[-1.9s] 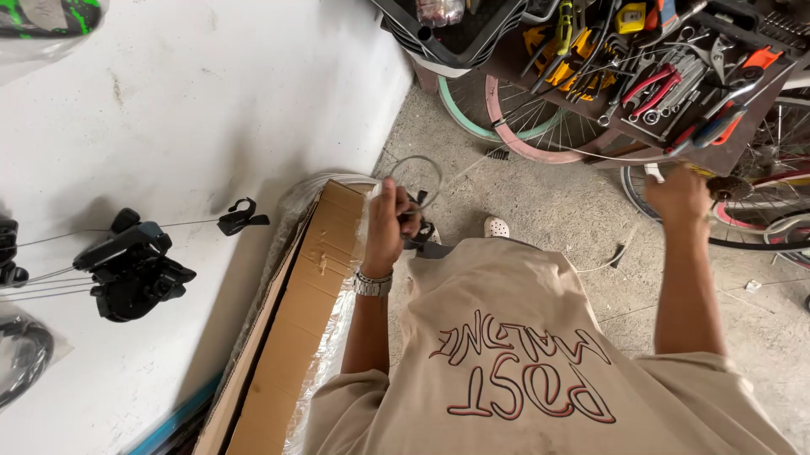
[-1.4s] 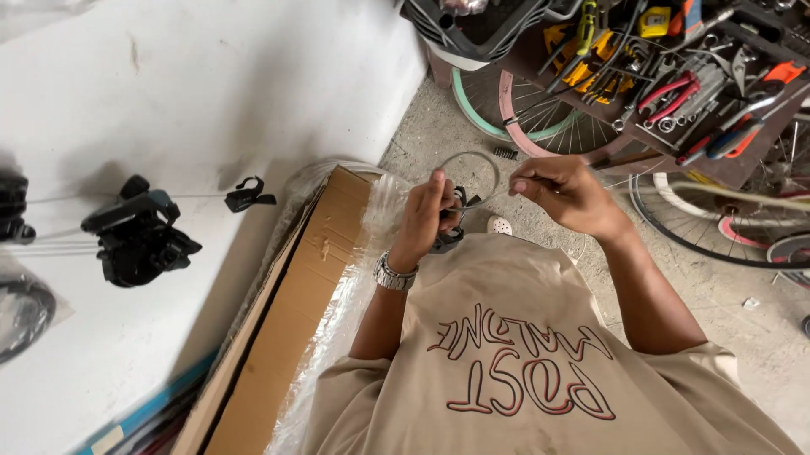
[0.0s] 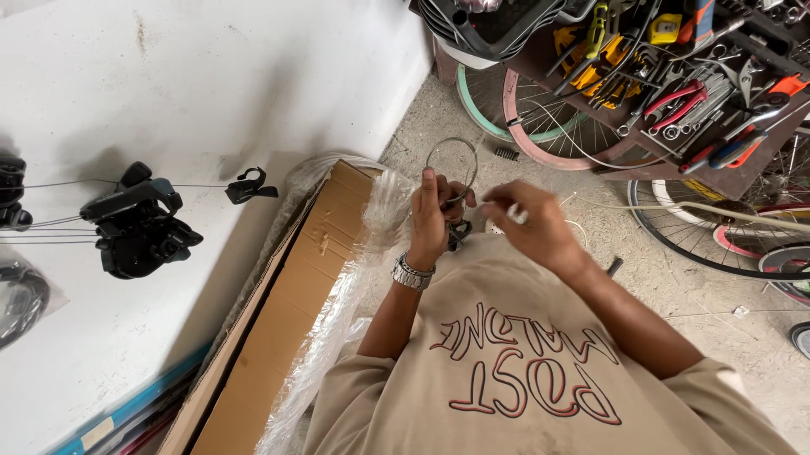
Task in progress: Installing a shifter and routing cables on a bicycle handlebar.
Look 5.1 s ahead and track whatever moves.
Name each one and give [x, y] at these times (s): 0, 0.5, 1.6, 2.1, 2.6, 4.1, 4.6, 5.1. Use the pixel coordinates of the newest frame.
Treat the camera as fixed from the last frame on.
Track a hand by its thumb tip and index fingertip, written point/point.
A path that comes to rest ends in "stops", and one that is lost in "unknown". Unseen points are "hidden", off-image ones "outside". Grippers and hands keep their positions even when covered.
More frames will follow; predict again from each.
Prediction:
black shifters with coiled steel cables: [457, 217] [458, 210] [406, 191] [426, 197] [418, 200] [444, 187] [451, 196] [464, 199]
left hand: [427, 168]/[437, 204] [423, 159]/[436, 186] [326, 172]/[342, 182] [374, 158]/[396, 184] [351, 166]/[375, 186] [397, 161]/[412, 168] [421, 162]/[438, 178] [461, 177]/[467, 202]
right hand: [480, 212]/[485, 198] [496, 227]/[485, 214] [790, 210]/[797, 202] [437, 186]/[437, 145] [738, 224]/[720, 206] [447, 197]/[445, 200] [456, 196]/[463, 192] [458, 163]/[463, 160]

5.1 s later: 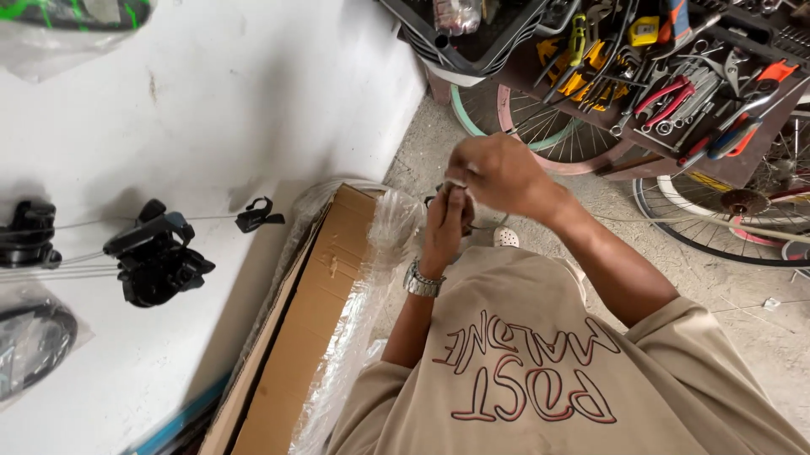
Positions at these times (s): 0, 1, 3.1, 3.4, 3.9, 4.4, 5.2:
black shifters with coiled steel cables: [461, 209] [454, 224] [443, 243] [455, 236] [470, 246] stops
left hand: [456, 188]/[464, 211] [475, 215]/[476, 228] [441, 224]/[449, 239] [447, 219]/[456, 234] [475, 228]/[481, 241] [465, 228]/[463, 246] [463, 221]/[479, 226]
right hand: [452, 175]/[456, 171] [470, 206]/[480, 202] [600, 63]/[594, 61] [458, 185]/[468, 187] [489, 216]/[493, 213] [569, 91]/[563, 80] [504, 190]/[496, 188]

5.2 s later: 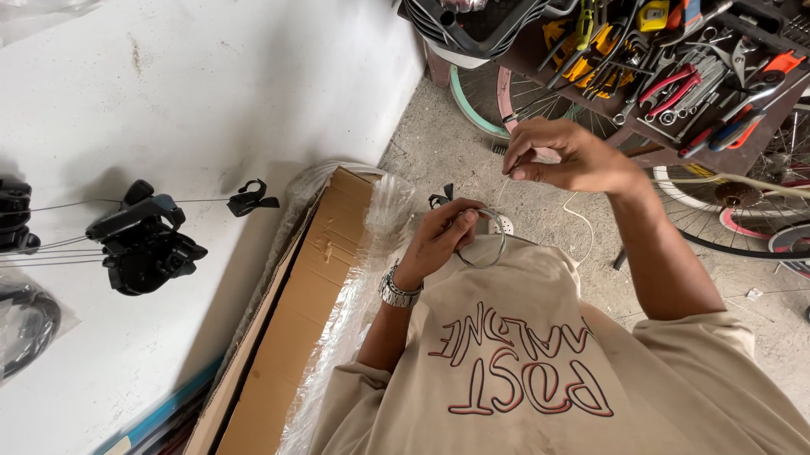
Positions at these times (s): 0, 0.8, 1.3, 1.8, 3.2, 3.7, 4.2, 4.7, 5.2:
black shifters with coiled steel cables: [475, 230] [488, 234] [479, 235] [480, 224] [408, 231] [419, 224] [442, 219] [493, 208] [485, 206]
left hand: [470, 210]/[487, 216] [486, 211]/[497, 220] [477, 214]/[491, 211] [477, 207]/[486, 204] [381, 197]/[390, 197] [356, 197]/[363, 194] [424, 202]/[430, 197] [476, 196]/[483, 190] [472, 182]/[480, 177]
right hand: [514, 179]/[506, 176] [495, 209]/[506, 206] [477, 201]/[471, 192] [502, 205]/[498, 215] unknown

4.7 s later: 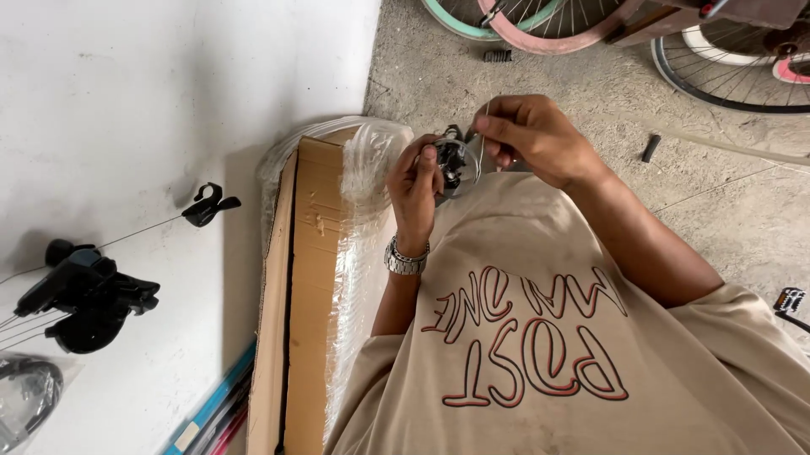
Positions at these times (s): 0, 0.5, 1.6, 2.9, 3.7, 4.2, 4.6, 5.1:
black shifters with coiled steel cables: [452, 161] [439, 163] [442, 159] [447, 158] [436, 153] [415, 147] [392, 146] [356, 161]
small black shifter with cable: hidden hidden hidden hidden hidden [434, 156] [483, 143] [540, 126]
left hand: [428, 152]/[438, 141] [416, 140]/[427, 129] [422, 130]/[437, 123] [422, 124]/[436, 116] [369, 123]/[388, 110] [325, 133]/[342, 114] [241, 151]/[252, 129] [192, 176]/[204, 153]
right hand: [481, 126]/[478, 134] [474, 136]/[480, 139] [469, 115]/[485, 122] [444, 122]/[469, 133] [482, 151]/[475, 142] [448, 167]/[443, 148] [499, 149]/[501, 142] [550, 139]/[555, 136]

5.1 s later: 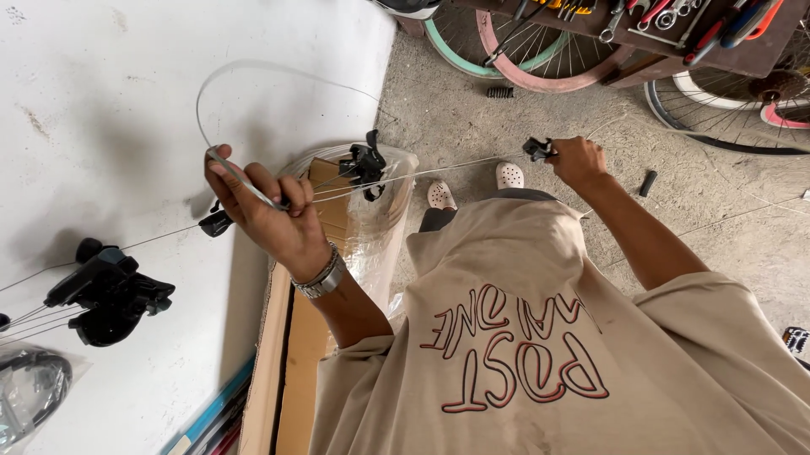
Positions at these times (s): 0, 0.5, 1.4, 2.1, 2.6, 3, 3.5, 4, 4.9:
black shifters with coiled steel cables: [363, 166] [372, 167] [434, 184] [409, 170] [419, 138] [423, 136] [435, 155] [468, 139] [426, 158]
small black shifter with cable: [539, 149] [623, 168] [549, 127] [520, 146] [554, 154] [529, 143] [531, 119] [490, 146] [597, 138]
left hand: [214, 171]/[226, 152] [216, 171]/[231, 153] [273, 173]/[289, 152] [215, 169]/[222, 151] [225, 142]/[239, 131] [260, 125]/[290, 132] [257, 197]/[303, 215] [287, 183]/[337, 206] [253, 176]/[296, 207]
right hand: [548, 161]/[554, 159] [626, 186]/[636, 181] [546, 164]/[536, 168] [531, 167]/[524, 175] [558, 153]/[549, 160] [578, 138]/[565, 145] [552, 135]/[539, 144] [495, 155]/[500, 166] [508, 165]/[503, 179]

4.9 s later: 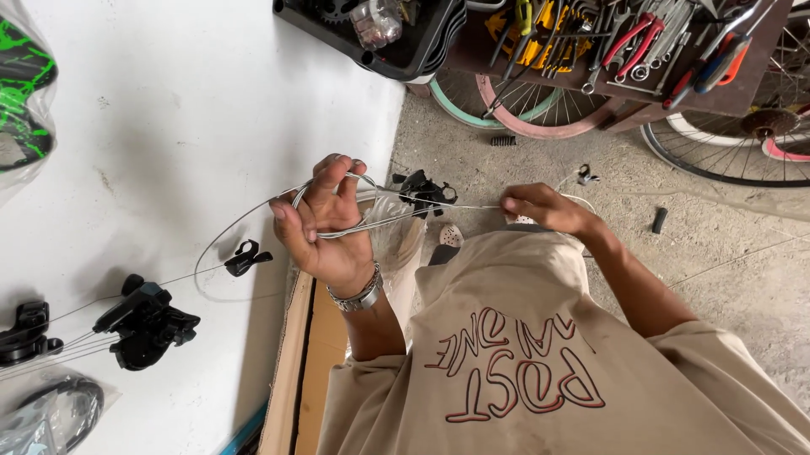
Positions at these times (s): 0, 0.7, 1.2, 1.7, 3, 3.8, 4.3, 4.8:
black shifters with coiled steel cables: [423, 193] [450, 186] [416, 203] hidden [173, 338] [183, 339] [191, 340] [192, 247]
small black shifter with cable: [586, 174] [523, 195] [514, 195] [503, 201] [496, 217] stops
left hand: [278, 212]/[313, 237] [271, 224]/[309, 250] [142, 266]/[210, 291] unknown
right hand: [506, 202]/[504, 215] [546, 194]/[541, 207] [534, 186]/[541, 192] [617, 200]/[622, 213] [571, 148]/[567, 156] [567, 150]/[563, 162] [564, 153]/[561, 167] [572, 157]/[568, 171]

